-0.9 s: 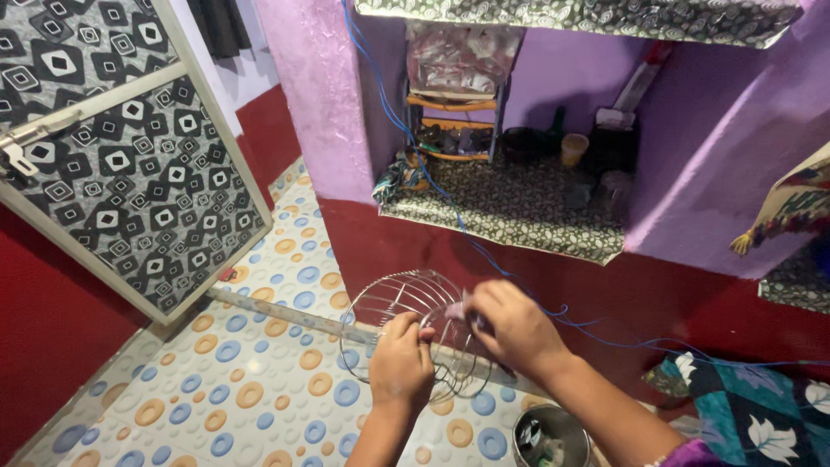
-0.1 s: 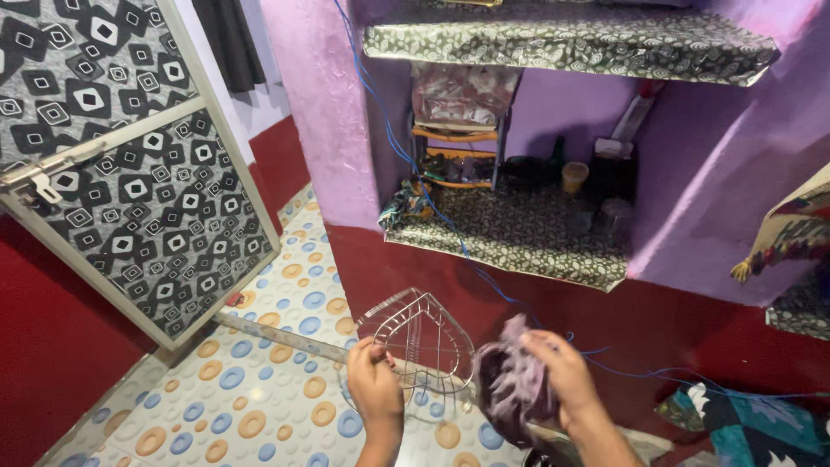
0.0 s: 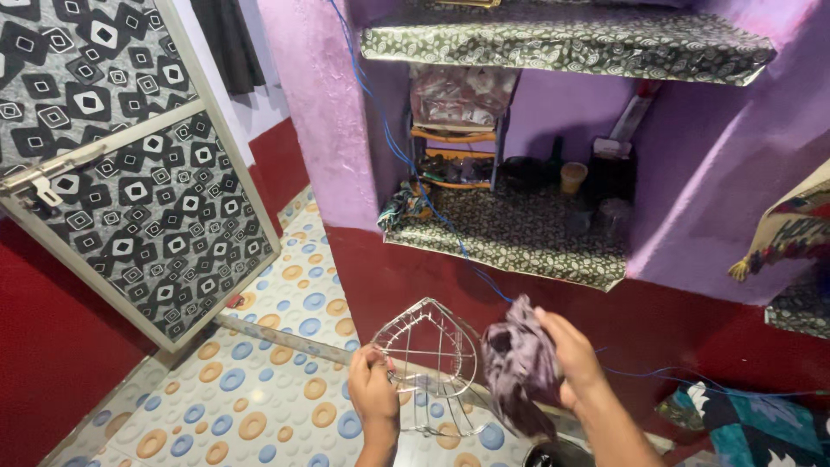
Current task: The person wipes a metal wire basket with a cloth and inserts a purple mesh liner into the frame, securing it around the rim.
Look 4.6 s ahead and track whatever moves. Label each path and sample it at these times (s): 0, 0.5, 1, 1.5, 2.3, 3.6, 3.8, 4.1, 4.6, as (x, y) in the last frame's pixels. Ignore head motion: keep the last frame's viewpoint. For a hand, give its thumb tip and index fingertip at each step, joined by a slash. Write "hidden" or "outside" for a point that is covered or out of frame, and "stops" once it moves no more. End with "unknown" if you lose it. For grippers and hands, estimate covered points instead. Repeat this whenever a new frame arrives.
metal wire basket: (425, 361) (449, 381) (407, 316) (410, 316) (458, 246) (533, 104) (545, 69) (603, 18) (607, 144)
purple cloth: (519, 363) (496, 350) (499, 401) (555, 368) (549, 205) hidden hidden hidden hidden
left hand: (377, 355)/(385, 351) (391, 366)/(401, 367) (335, 328)/(344, 333) (390, 331)/(397, 332) (448, 283)/(462, 283) unknown
right hand: (537, 317)/(527, 314) (475, 333)/(464, 321) (507, 398)/(500, 384) (577, 363)/(574, 340) (546, 222)/(573, 189) (628, 99)/(635, 92) (657, 55)/(665, 47) outside (707, 155)/(713, 145)

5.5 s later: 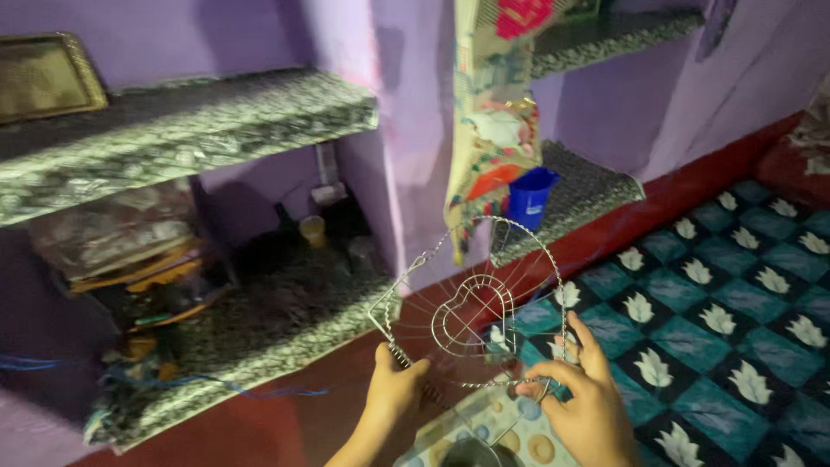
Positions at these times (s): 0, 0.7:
metal wire basket: (473, 306) (574, 335)
left hand: (430, 360)/(414, 350) (544, 352)/(532, 342)
right hand: (523, 387)/(533, 372) (577, 359)/(588, 359)

